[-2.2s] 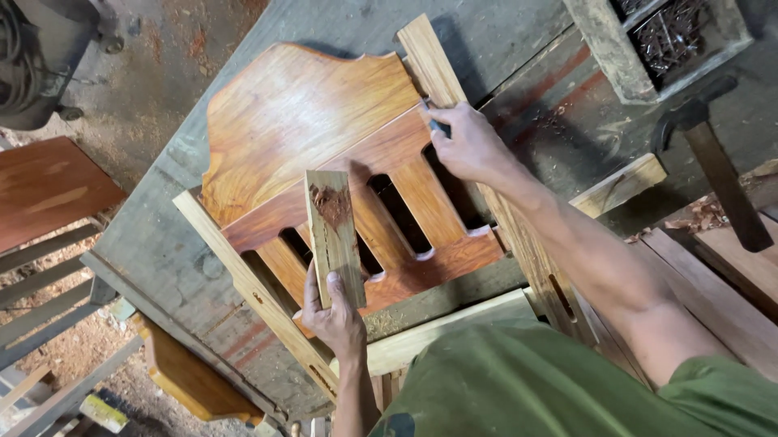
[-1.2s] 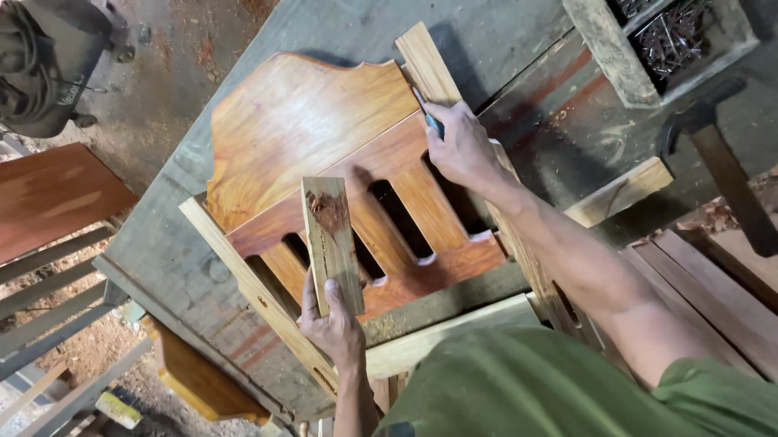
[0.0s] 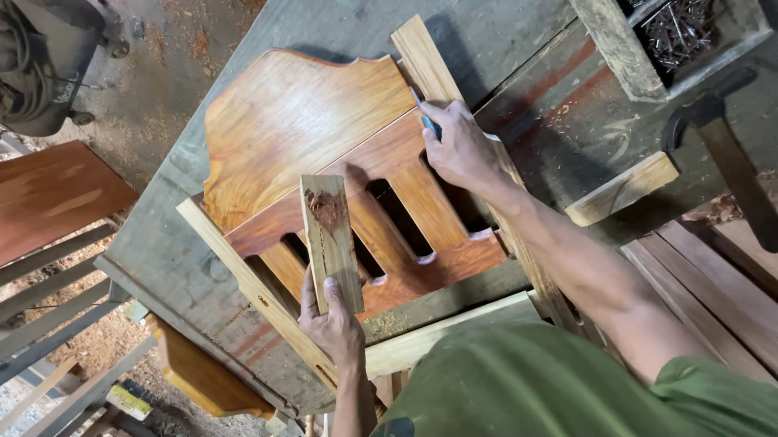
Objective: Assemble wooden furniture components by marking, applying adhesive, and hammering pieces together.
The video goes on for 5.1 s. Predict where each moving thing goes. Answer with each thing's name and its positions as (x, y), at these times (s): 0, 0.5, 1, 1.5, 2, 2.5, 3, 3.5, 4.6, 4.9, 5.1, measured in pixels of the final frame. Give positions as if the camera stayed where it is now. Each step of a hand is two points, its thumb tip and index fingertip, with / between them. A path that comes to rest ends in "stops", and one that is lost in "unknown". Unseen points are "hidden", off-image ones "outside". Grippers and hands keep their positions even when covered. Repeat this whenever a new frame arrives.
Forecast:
wooden board with glue paste: (331, 243) (335, 238) (334, 243) (375, 275) (384, 377) (486, 402) (771, 257) outside stops
blue-handled chisel: (428, 120) (433, 121) (458, 154) (432, 276) (443, 362) outside (727, 348) outside outside stops
claw hammer: (729, 160) (729, 160) (729, 160) (729, 160) (729, 160) (729, 160) (729, 160) (729, 160) (679, 225) (638, 249) (639, 226)
small wooden block: (622, 189) (622, 189) (622, 189) (622, 189) (622, 189) (622, 189) (622, 189) (622, 189) (516, 160) (501, 140) (500, 150)
left hand: (329, 281)/(307, 265) (330, 277)/(311, 262) (328, 280)/(310, 265) (358, 294)/(360, 285) (362, 384)/(371, 365) (450, 392)/(456, 382) (707, 268)/(696, 241) outside/(747, 37) (499, 154)/(511, 147) (489, 132)/(487, 114) (484, 148)/(481, 116)
right hand: (427, 130)/(421, 104) (432, 130)/(428, 108) (465, 164)/(457, 134) (430, 287)/(423, 272) (462, 379)/(453, 371) outside (736, 353)/(727, 329) outside (670, 258)/(666, 246) (625, 291)/(637, 275) (651, 255)/(636, 274)

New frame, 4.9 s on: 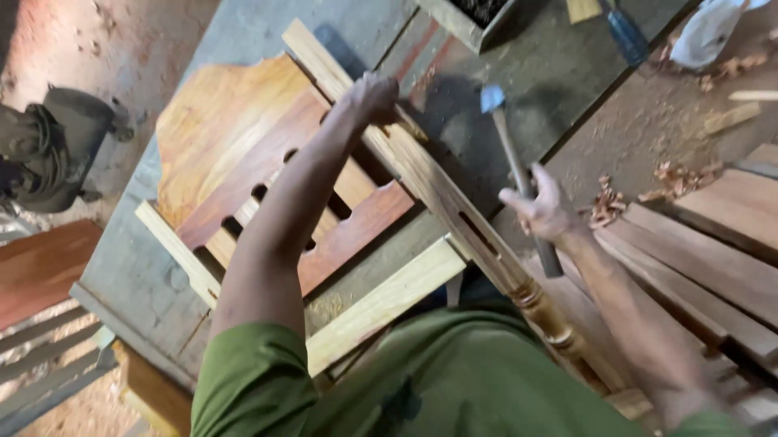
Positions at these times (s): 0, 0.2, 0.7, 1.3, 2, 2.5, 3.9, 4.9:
claw hammer: (518, 170) (515, 148) (484, 146) (474, 165) (599, 187) (599, 207) (394, 90) (396, 108)
small wooden block: (407, 121) (407, 128) (417, 139) (420, 139) hidden hidden hidden hidden
left hand: (396, 116)/(391, 102) (393, 128)/(386, 104) (411, 127)/(406, 119) (422, 122)/(413, 123) (471, 215)/(468, 209) (472, 220)/(464, 218) (331, 89)/(332, 81) (340, 112)/(325, 96)
right hand: (502, 195)/(513, 183) (513, 159)/(512, 183) (482, 158)/(482, 164) (467, 173)/(489, 153) (589, 200)/(590, 207) (589, 215)/(591, 220) (397, 112)/(401, 114) (398, 124)/(406, 129)

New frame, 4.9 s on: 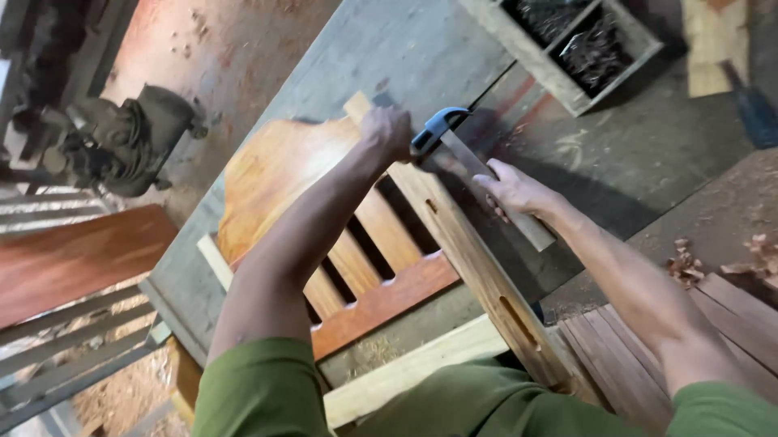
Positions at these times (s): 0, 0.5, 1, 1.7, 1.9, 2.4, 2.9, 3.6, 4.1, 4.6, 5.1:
claw hammer: (479, 172) (541, 221) (533, 286) (494, 325) (494, 325) (494, 325) (554, 360) (389, 427) (402, 410) outside (329, 351)
small wooden block: hidden (442, 169) (352, 288) (261, 408) (275, 388) outside (342, 400) (347, 386) (343, 394) outside (234, 275)
wooden chair back frame: (346, 249) (346, 249) (346, 249) (336, 258) (329, 255) (329, 283) (351, 253) stops
left hand: (412, 156)/(400, 138) (455, 183)/(415, 162) (476, 233)/(480, 221) (280, 411)/(288, 414) (285, 394)/(297, 397) outside (341, 408)/(325, 403) (346, 387)/(342, 392) (339, 396)/(340, 401) outside (257, 246)/(225, 247)
right hand: (474, 180)/(480, 183) (533, 218)/(540, 224) (528, 287)/(551, 258) (498, 263)/(518, 240) (454, 265)/(489, 258) (575, 217)/(626, 190) (558, 298)/(555, 281) (383, 427)/(390, 420) (398, 401)/(403, 401) outside/(437, 430) (366, 347)/(377, 341)

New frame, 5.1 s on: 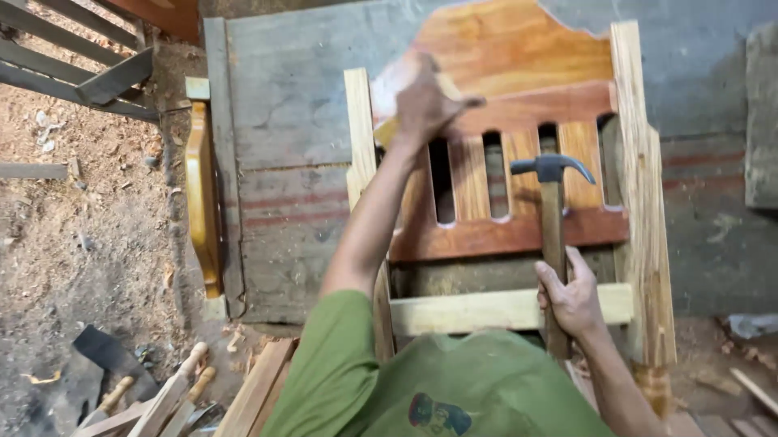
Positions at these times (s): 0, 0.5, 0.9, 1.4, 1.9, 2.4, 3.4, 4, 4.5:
claw hammer: (553, 243) (519, 152) (492, 105) (506, 115) (481, 120) (500, 103) (486, 126) (535, 252) (529, 347)
small wooden block: (419, 107) (416, 85) (415, 87) (414, 92) (417, 91) (413, 91) (408, 92) (455, 274) (435, 279)
left hand: (485, 101)/(439, 74) (448, 84)/(423, 57) (447, 92)/(422, 74) (445, 99)/(422, 78) (447, 97)/(423, 77) (442, 98)/(420, 75) (438, 99)/(415, 75) (492, 286)/(462, 257) (469, 304)/(453, 269)
right hand: (538, 263)/(547, 265) (512, 187)/(513, 186) (498, 125)/(490, 129) (508, 135)/(500, 143) (481, 139)/(481, 146) (503, 127)/(499, 134) (490, 147)/(487, 156) (554, 267)/(557, 282) (540, 340)/(540, 355)

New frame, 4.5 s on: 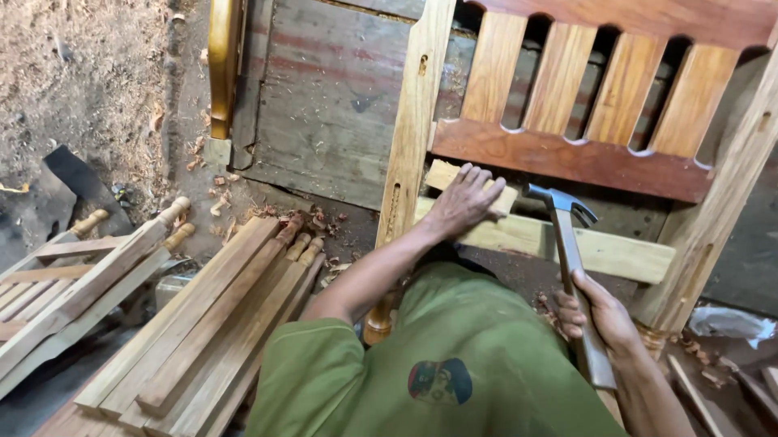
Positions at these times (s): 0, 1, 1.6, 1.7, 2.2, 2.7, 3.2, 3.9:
claw hammer: (574, 273) (554, 280) (474, 248) (467, 248) (504, 261) (691, 335) (722, 362) (752, 392)
small wooden block: (470, 187) (434, 169) (421, 145) (422, 143) (370, 144) (325, 145) (355, 152) (355, 152)
wooden chair back frame: (590, 83) (590, 83) (590, 83) (590, 83) (590, 83) (590, 83) (567, 86) (561, 79)
left hand: (500, 222)/(500, 179) (437, 191)/(439, 166) (426, 156)/(423, 155) (425, 154)/(423, 154) (427, 177)/(425, 166) (318, 162)/(310, 170) (565, 286)/(609, 224) (588, 277)/(587, 235)
right hand: (574, 273)/(568, 288) (548, 283)/(539, 277) (464, 242)/(463, 243) (457, 239)/(454, 243) (495, 270)/(492, 261) (654, 337)/(662, 342) (719, 364)/(700, 362) (754, 398)/(737, 401)

